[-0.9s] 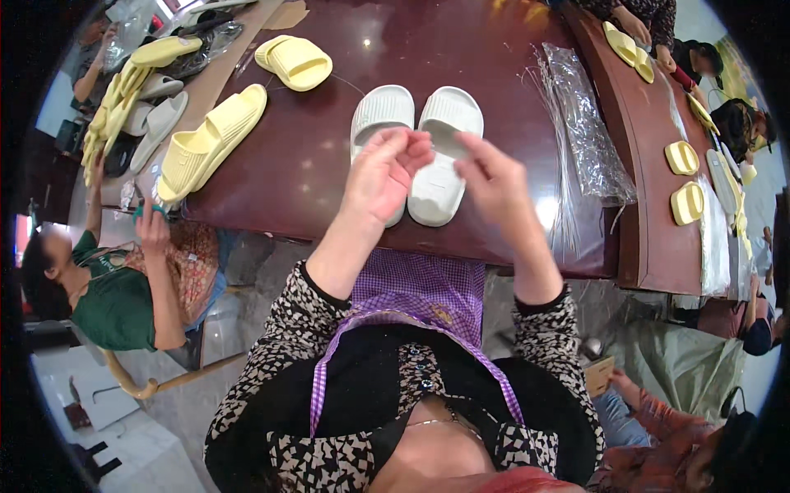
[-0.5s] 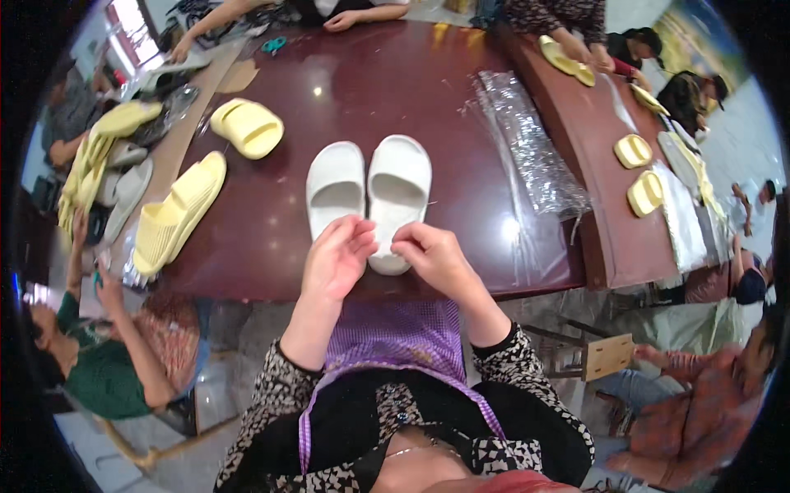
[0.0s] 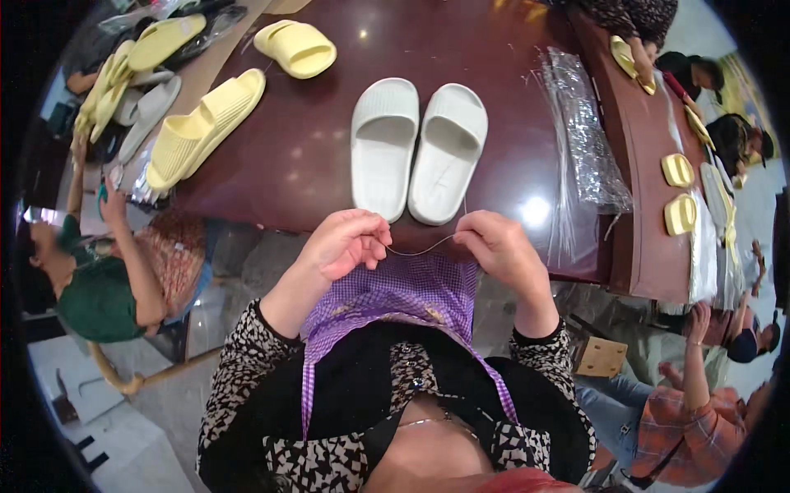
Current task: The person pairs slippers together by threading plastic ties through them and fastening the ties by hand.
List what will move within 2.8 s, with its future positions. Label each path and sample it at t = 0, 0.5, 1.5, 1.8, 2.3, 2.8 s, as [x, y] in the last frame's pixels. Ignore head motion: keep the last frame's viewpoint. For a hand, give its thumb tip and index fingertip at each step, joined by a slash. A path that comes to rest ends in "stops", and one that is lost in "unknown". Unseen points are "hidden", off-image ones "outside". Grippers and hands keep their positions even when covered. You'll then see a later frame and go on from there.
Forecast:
thin clear plastic tie: [423, 251] [411, 252] [428, 150] [419, 168] [421, 160] [425, 153]
left hand: [373, 215]/[381, 225] [375, 213]/[379, 224] [400, 139]/[401, 150] [400, 140]/[401, 151] [398, 134]/[401, 145] [398, 137]/[404, 143]
right hand: [462, 234]/[463, 229] [447, 231]/[451, 226] [458, 165]/[458, 159] [455, 163]/[455, 150] [492, 129]/[491, 124] [468, 78]/[469, 79]

